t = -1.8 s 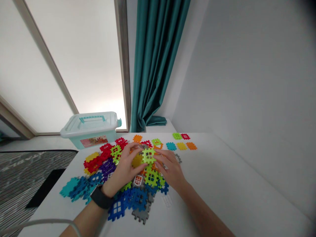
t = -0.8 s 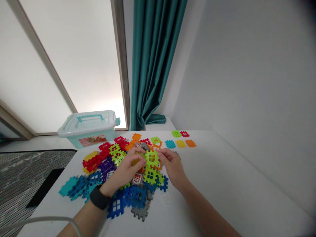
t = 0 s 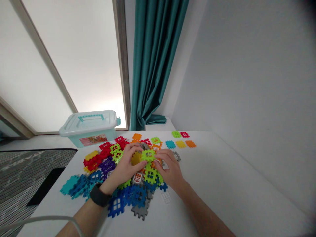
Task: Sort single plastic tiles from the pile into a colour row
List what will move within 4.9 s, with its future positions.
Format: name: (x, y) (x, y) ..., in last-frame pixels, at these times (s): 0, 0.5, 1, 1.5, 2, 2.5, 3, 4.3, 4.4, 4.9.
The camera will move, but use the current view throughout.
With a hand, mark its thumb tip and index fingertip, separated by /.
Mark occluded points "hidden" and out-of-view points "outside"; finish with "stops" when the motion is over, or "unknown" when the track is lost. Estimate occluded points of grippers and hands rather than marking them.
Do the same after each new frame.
lime green window tile: (149, 155) (149, 156) (157, 154) (180, 143) (180, 133) (176, 134) stops
left hand: (144, 161)/(144, 153) (145, 162)/(144, 149) (154, 161)/(152, 150) (168, 159)/(168, 153) (168, 159)/(170, 155) (167, 158)/(170, 155) (166, 157)/(169, 154) (160, 149)/(162, 145) (157, 147)/(158, 143) (149, 148)/(150, 148)
right hand: (156, 161)/(154, 159) (153, 163)/(152, 154) (161, 160)/(158, 154) (183, 149)/(181, 145) (183, 137)/(182, 133) (180, 136)/(178, 135) (180, 137)/(179, 136) (175, 139)/(174, 137) (173, 140)/(172, 138) (159, 151)/(157, 150)

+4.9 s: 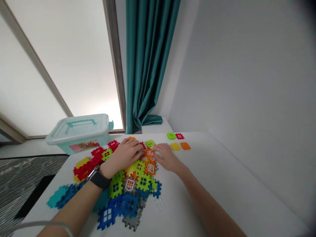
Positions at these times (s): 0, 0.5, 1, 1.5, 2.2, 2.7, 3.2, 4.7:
red window tile: hidden hidden hidden hidden (98, 160) (94, 159) (112, 164) (126, 165)
left hand: (142, 153)/(143, 152) (116, 164)/(118, 162) (105, 162)/(109, 160) (104, 159)/(106, 153) (101, 162)/(104, 155) (96, 161)/(99, 159) (111, 161)/(109, 160) (121, 172)/(121, 159)
right hand: (153, 155)/(151, 154) (135, 162)/(131, 161) (138, 166)/(133, 163) (136, 167)/(132, 164) (136, 168)/(131, 164) (136, 168)/(131, 165) (134, 169)/(129, 162) (132, 171)/(130, 165)

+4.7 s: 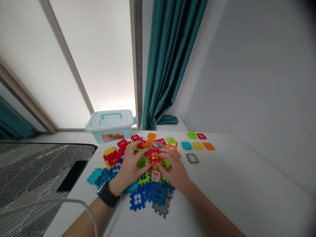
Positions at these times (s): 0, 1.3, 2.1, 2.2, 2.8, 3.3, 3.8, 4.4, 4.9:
red window tile: (154, 156) (156, 160) (155, 161) (154, 160) (153, 158) (155, 157) (167, 153) (186, 148) (200, 138)
left hand: (149, 162)/(149, 150) (150, 163)/(151, 159) (149, 160)/(148, 164) (149, 160)/(148, 163) (150, 164)/(149, 159) (152, 164)/(150, 153) (163, 161)/(161, 149) (185, 154)/(181, 145) (180, 150)/(179, 145)
right hand: (159, 163)/(157, 157) (163, 161)/(158, 160) (162, 158)/(158, 157) (161, 159)/(158, 159) (162, 162)/(158, 163) (160, 164)/(157, 157) (171, 160)/(167, 154) (190, 153)/(188, 148) (202, 142)/(200, 139)

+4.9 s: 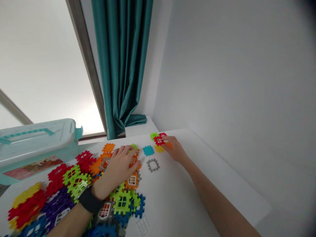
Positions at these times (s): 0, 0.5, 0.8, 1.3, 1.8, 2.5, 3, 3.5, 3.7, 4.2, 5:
red window tile: (159, 140) (164, 135) (163, 135) (163, 136) (163, 136) (160, 130) (145, 138) (145, 140) stops
red window tile: (163, 135) hidden hidden hidden hidden (160, 131) (145, 140) (145, 141) (145, 141) (145, 141) hidden
left hand: (138, 161)/(138, 154) (137, 163)/(138, 155) (136, 163)/(137, 156) (136, 163)/(137, 155) (135, 163)/(137, 155) (134, 162)/(135, 156) (134, 161)/(136, 154) (134, 160)/(135, 154) (133, 160)/(135, 154) (133, 159)/(135, 153) (125, 157)/(126, 153)
right hand: (162, 144)/(160, 141) (168, 137)/(165, 134) (167, 138)/(165, 135) (167, 139)/(164, 136) (167, 139)/(164, 136) (163, 134)/(162, 131) (148, 142)/(148, 139) (147, 143)/(147, 141) (148, 143)/(148, 141) (147, 143)/(147, 142) (143, 147)/(141, 147)

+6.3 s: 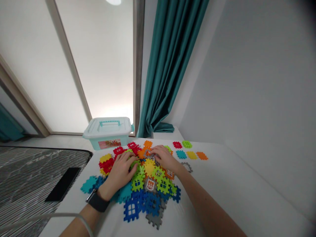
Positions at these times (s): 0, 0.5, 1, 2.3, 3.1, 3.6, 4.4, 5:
grey frame tile: (150, 154) (150, 153) (151, 147) (147, 163) (153, 159) (157, 156) stops
solid yellow tile: (150, 167) (150, 167) (150, 167) (150, 167) (150, 167) (145, 161) (147, 166) (145, 163)
left hand: (136, 164)/(138, 162) (136, 164)/(139, 163) (137, 164)/(140, 162) (143, 170)/(142, 157) (137, 165)/(139, 160) (137, 164)/(139, 161) (143, 173)/(144, 160) (140, 169)/(143, 157)
right hand: (156, 156)/(149, 155) (154, 155)/(150, 156) (155, 154)/(152, 154) (151, 169)/(146, 164) (148, 160)/(150, 155) (148, 157)/(148, 157) (152, 163)/(152, 160) (152, 168)/(148, 162)

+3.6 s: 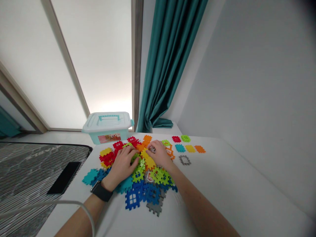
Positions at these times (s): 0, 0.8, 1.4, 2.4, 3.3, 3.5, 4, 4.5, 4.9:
solid yellow tile: (145, 154) (149, 157) (148, 154) (149, 158) (152, 159) (153, 159) (153, 159) (149, 155) (148, 159)
left hand: (137, 158)/(139, 154) (144, 166)/(144, 154) (140, 161)/(143, 150) (143, 161)/(144, 158) (145, 166)/(144, 156) (143, 165)/(144, 156) (143, 166)/(144, 157) (142, 162)/(143, 156) (145, 167)/(144, 151)
right hand: (147, 151)/(148, 151) (152, 156)/(152, 153) (152, 161)/(148, 155) (154, 159)/(149, 157) (153, 157)/(152, 154) (153, 157)/(152, 154) (154, 156)/(152, 155) (155, 160)/(148, 157) (151, 158)/(148, 151)

